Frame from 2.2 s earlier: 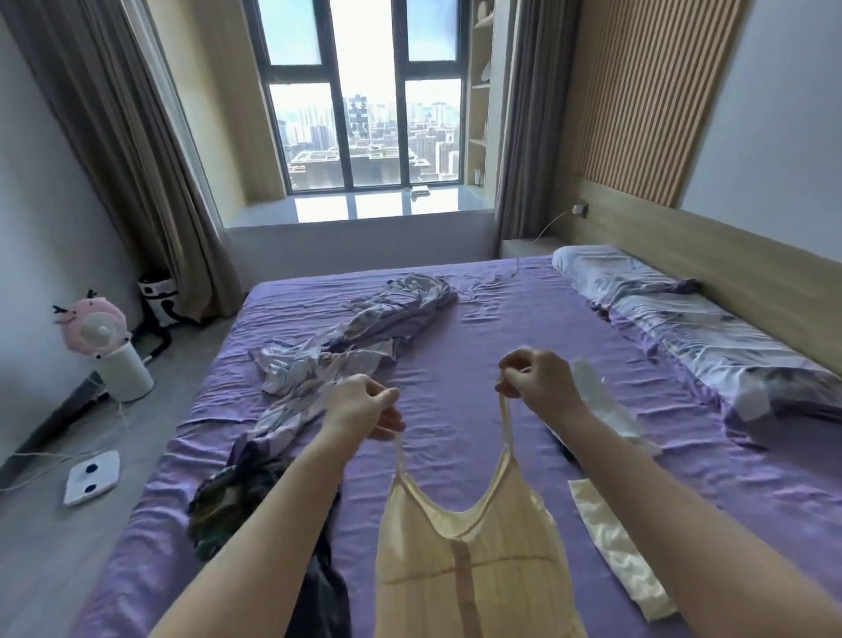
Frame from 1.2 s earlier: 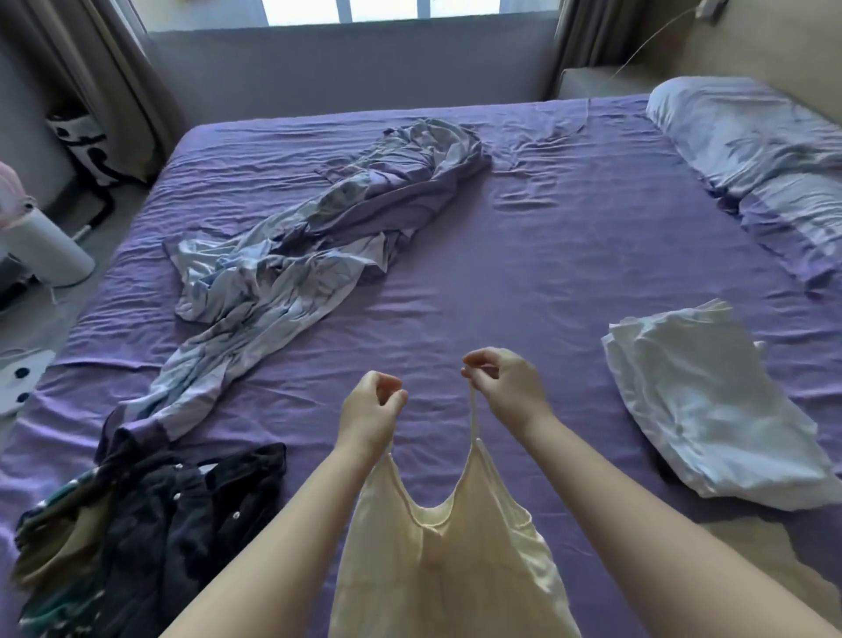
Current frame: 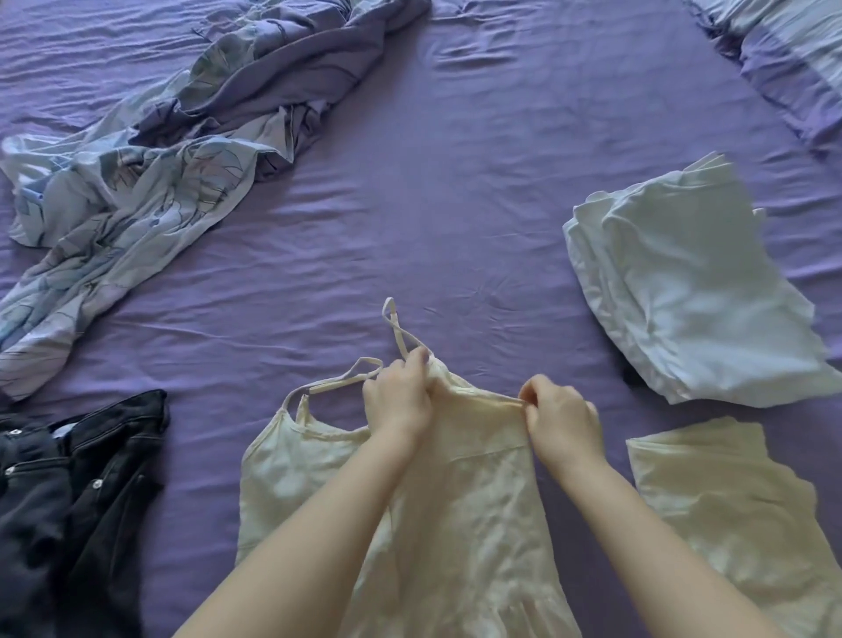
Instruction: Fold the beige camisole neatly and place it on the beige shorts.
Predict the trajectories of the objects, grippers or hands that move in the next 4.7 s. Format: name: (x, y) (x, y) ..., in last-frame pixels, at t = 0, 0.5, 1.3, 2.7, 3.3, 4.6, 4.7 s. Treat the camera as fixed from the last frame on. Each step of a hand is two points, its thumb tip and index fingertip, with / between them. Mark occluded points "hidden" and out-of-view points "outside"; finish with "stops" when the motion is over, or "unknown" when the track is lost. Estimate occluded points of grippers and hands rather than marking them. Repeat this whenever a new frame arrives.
beige camisole: (428, 553) (414, 565) (387, 577) (396, 603) (396, 603) (396, 603) (425, 610)
left hand: (413, 383)/(422, 348) (379, 442)/(387, 408) (294, 513)/(292, 503) outside/(375, 633) outside outside outside
right hand: (533, 397)/(525, 393) (471, 485)/(459, 437) (352, 424)/(345, 423) outside outside outside outside

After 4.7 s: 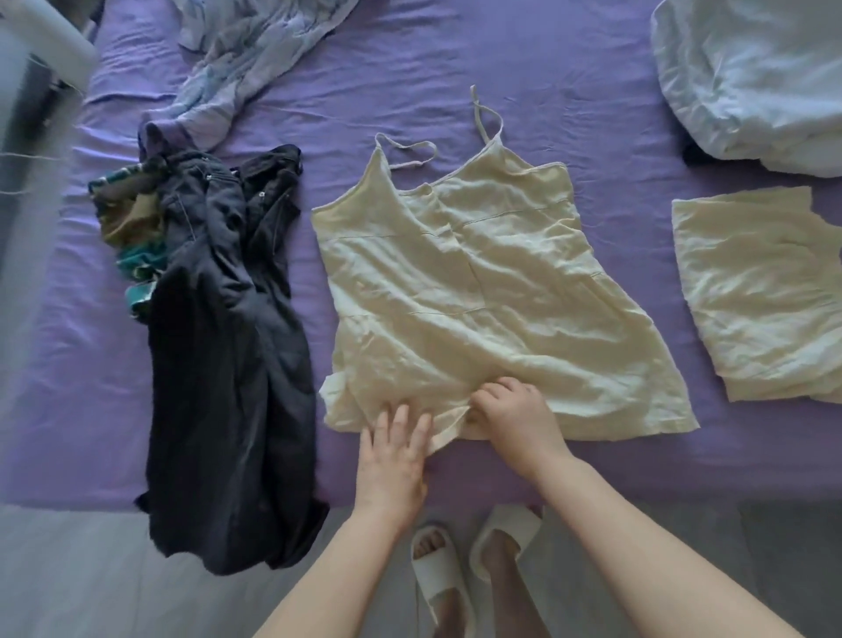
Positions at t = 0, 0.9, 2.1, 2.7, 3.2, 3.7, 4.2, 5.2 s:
beige camisole: (480, 309) (481, 305) (470, 338) (442, 353) (442, 321) (417, 303) (401, 310) outside
left hand: (427, 462)/(421, 404) (346, 344)/(381, 310) (317, 439)/(330, 386) (326, 424)/(336, 400) (324, 417)/(328, 421) (212, 394)/(212, 385) (221, 349)/(221, 360) unknown
right hand: (484, 429)/(485, 418) (447, 479)/(428, 445) (368, 443)/(359, 430) (355, 295)/(339, 300) (320, 240)/(302, 246) (310, 227)/(284, 238) (304, 248)/(310, 253) unknown

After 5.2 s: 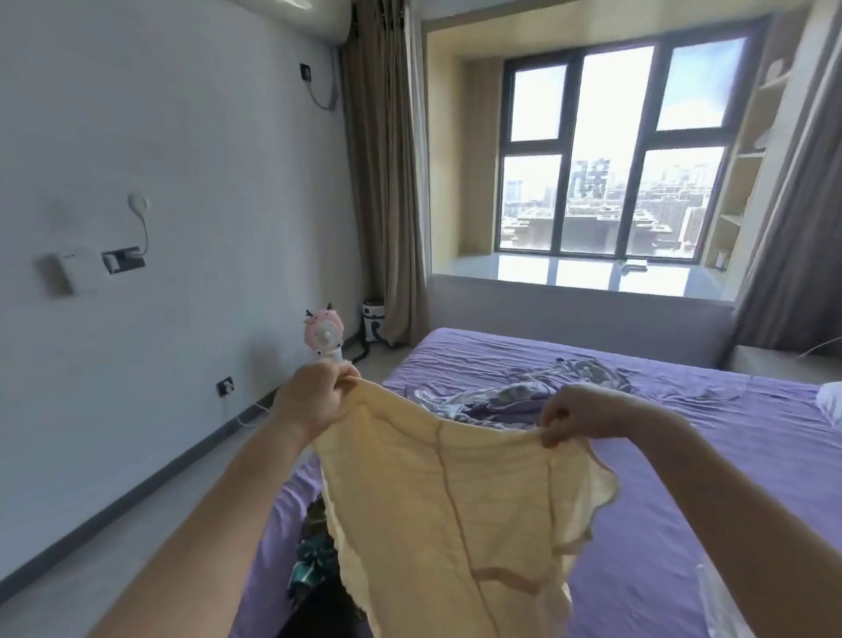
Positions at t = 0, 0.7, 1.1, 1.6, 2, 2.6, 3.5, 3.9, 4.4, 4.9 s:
beige camisole: (463, 533) (473, 508) (432, 604) (486, 627) outside outside outside stops
left hand: (347, 382)/(358, 382) (337, 293)/(351, 290) (350, 305)/(352, 299) (470, 404)/(460, 412) (488, 517)/(486, 519) (479, 522)/(486, 522) outside outside outside outside
right hand: (538, 442)/(542, 438) (591, 400)/(602, 408) (591, 470)/(590, 482) (600, 525)/(596, 531) (606, 624)/(603, 627) (611, 606)/(607, 605) outside outside/(449, 619) outside outside

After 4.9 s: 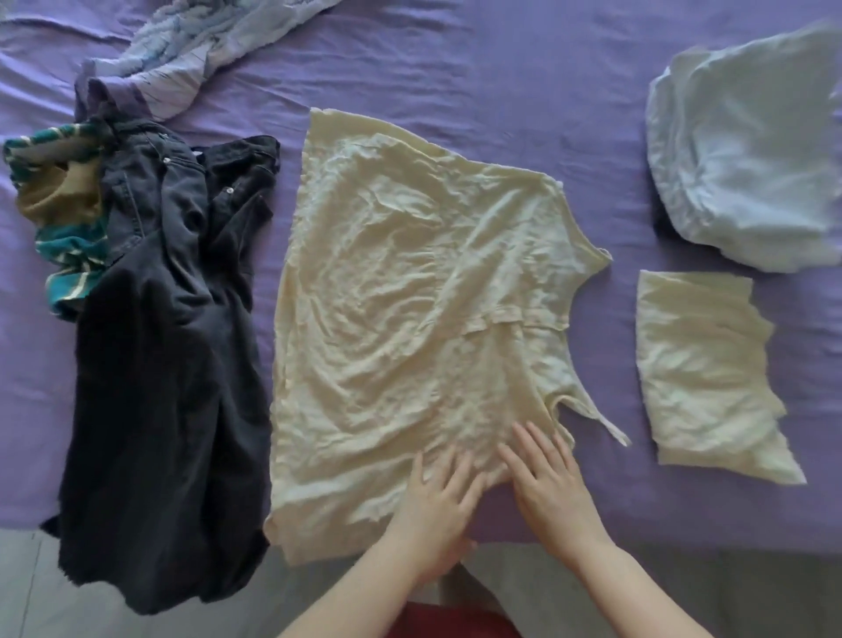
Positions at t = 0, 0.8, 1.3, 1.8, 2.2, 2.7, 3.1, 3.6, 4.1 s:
beige camisole: (414, 329) (420, 338) (416, 313) (420, 301) (427, 280) (448, 289) (441, 287) (461, 320) (471, 307)
left hand: (464, 540)/(466, 473) (543, 516)/(531, 464) (503, 376)/(501, 396) (553, 386)/(525, 408) (533, 416)/(520, 414) (577, 499)/(604, 466) (572, 323)/(572, 326) (593, 243)/(588, 243) (560, 226)/(562, 228)
right hand: (527, 482)/(507, 450) (570, 431)/(557, 380) (586, 409)/(597, 375) (572, 374)/(545, 370) (609, 341)/(625, 380) (654, 352)/(695, 313) (615, 372)/(616, 340) (608, 269)/(606, 230) (614, 293)/(623, 286)

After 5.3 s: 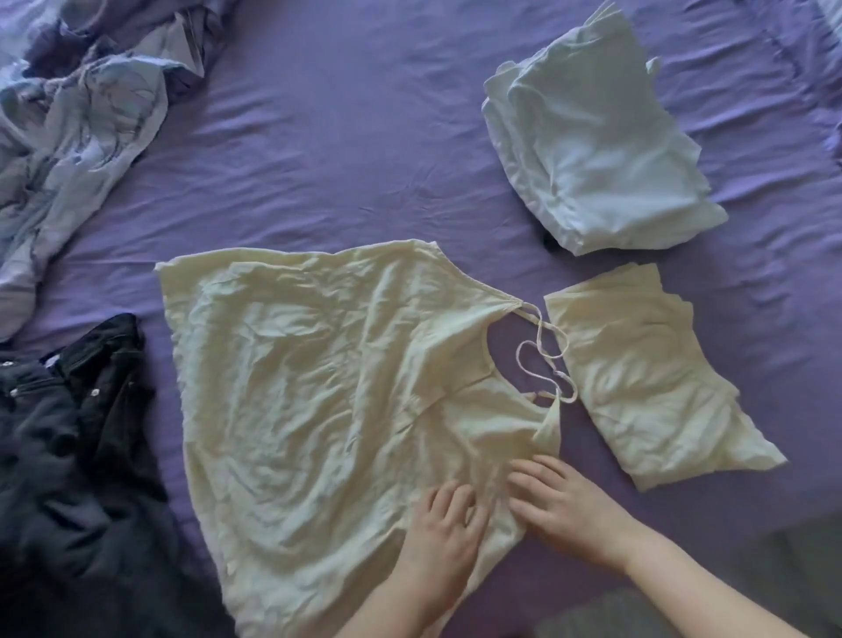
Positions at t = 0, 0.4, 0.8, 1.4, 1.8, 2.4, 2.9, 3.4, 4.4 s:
beige camisole: (349, 421) (348, 432) (330, 415) (345, 378) (357, 377) (344, 377) (342, 369) (344, 348) (312, 353)
left hand: (477, 544)/(482, 523) (496, 571)/(460, 543) (359, 534)/(367, 515) (200, 367)/(226, 347) (265, 350)/(248, 326) (221, 320)/(228, 319) (192, 301)/(209, 288) (256, 306)/(261, 272) (469, 368)/(473, 323)
right hand: (535, 515)/(526, 510) (483, 497)/(486, 490) (436, 400)/(439, 398) (420, 287)/(423, 292) (432, 298)/(434, 297) (435, 289)/(437, 290) (432, 277)/(432, 276) (379, 270)/(382, 257) (483, 320)/(480, 278)

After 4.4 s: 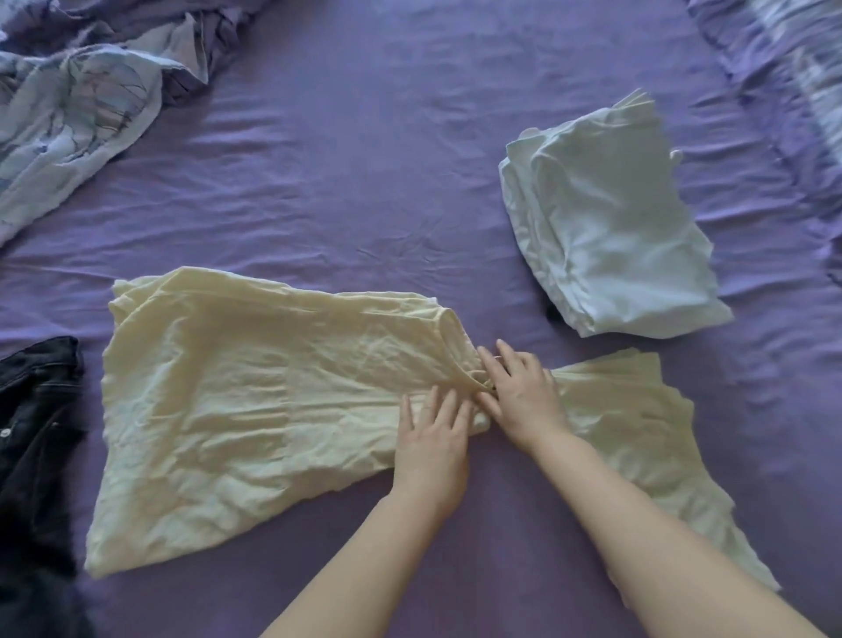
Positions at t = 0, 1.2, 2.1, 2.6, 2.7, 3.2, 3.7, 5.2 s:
beige camisole: (283, 401) (194, 408) (207, 401) (236, 426) (258, 442) (322, 556) (305, 511) (676, 501)
left hand: (458, 440)/(467, 390) (130, 400)/(140, 364) (333, 491)/(308, 448) (298, 529)/(309, 494) (329, 567)/(310, 518) outside (205, 529)/(201, 524) (693, 373)/(680, 349)
right hand: (477, 387)/(479, 341) (231, 410)/(232, 370) (326, 368)/(267, 364) (373, 450)/(357, 452) (379, 497)/(364, 495) (435, 630)/(412, 637) (348, 423)/(356, 409) (734, 553)/(754, 521)

